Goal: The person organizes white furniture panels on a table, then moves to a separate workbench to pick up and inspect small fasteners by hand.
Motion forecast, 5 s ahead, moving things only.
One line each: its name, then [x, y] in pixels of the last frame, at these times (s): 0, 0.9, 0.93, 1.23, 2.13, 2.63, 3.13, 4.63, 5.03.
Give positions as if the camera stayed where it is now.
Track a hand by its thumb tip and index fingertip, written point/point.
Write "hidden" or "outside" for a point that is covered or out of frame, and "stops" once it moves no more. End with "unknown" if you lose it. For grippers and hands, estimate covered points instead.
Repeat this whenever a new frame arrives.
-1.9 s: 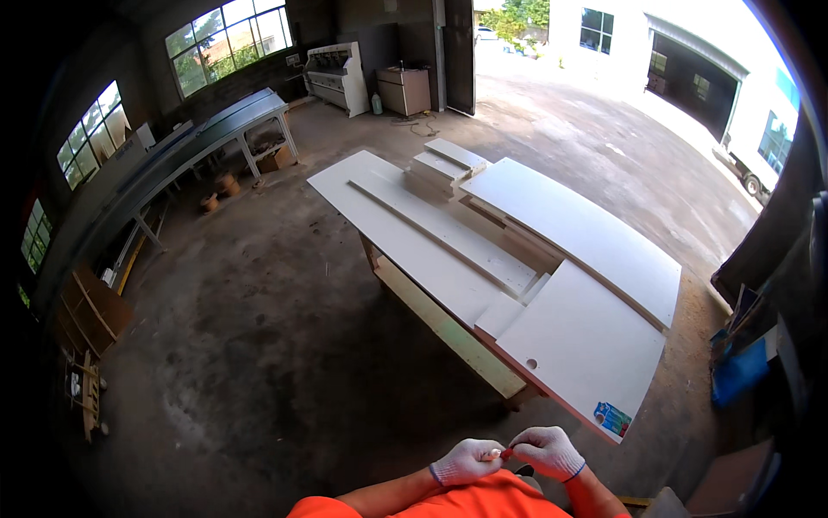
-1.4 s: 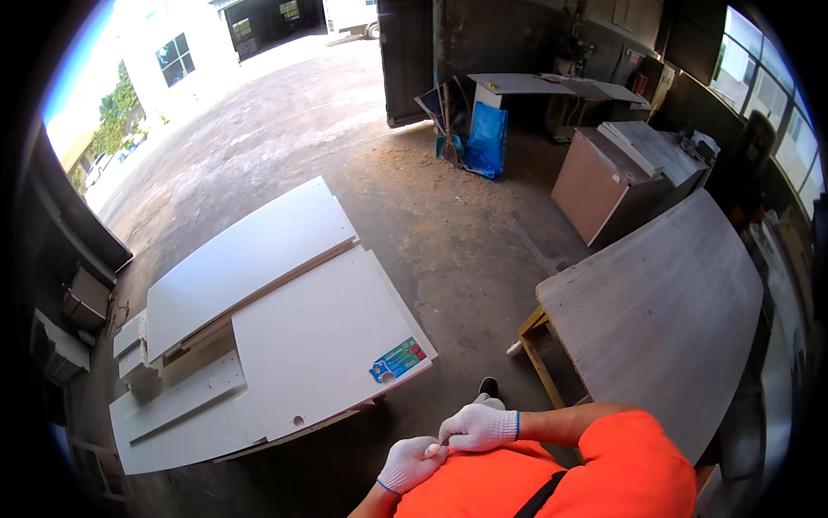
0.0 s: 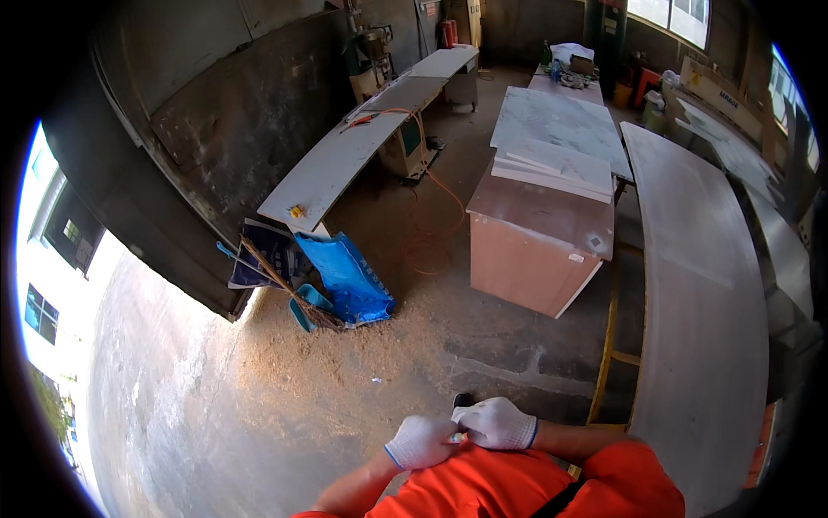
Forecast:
small white-capped paste tube: [457, 436] [445, 176] [446, 172] [457, 146] [445, 76] [453, 74] [488, 63] [535, 70] [537, 70]
left hand: [460, 440]/[453, 436] [447, 175]/[444, 180] [449, 170]/[445, 175] [459, 146]/[453, 148] [450, 79]/[452, 80] [455, 74]/[457, 75] [491, 64]/[491, 65] [535, 70]/[532, 70] [537, 71]/[534, 70]
right hand: [469, 433]/[469, 429] [483, 201]/[484, 201] [487, 200]/[488, 200] [496, 178]/[498, 179] [494, 106]/[494, 110] [504, 80]/[506, 85] [526, 83]/[530, 88] [546, 80]/[551, 81] [544, 78]/[548, 80]

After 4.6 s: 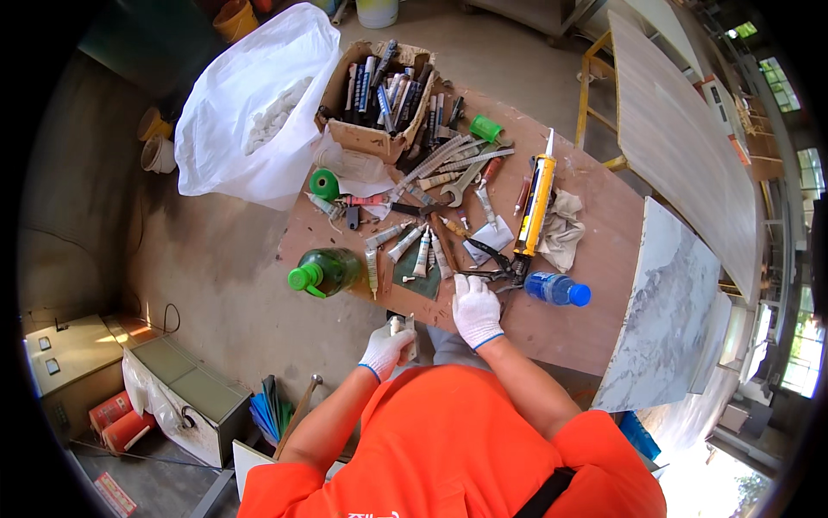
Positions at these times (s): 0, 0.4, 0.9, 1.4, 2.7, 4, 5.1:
small white-capped paste tube: [397, 325] [403, 321] [399, 328] [399, 334] [412, 309] [428, 313] [425, 309]
small flat metal blade: hidden hidden hidden hidden [493, 217] [440, 323] [437, 322]
left hand: [413, 331]/[408, 340] [419, 325]/[415, 336] [415, 331]/[413, 342] [413, 335]/[413, 345] [424, 318]/[421, 325] [436, 328]/[433, 330] [436, 323]/[428, 328]
right hand: [457, 296]/[461, 278] [450, 304]/[458, 289] [448, 156]/[447, 145] [459, 113]/[478, 96] [482, 228]/[474, 229] [440, 343]/[445, 325] [440, 341]/[443, 327]

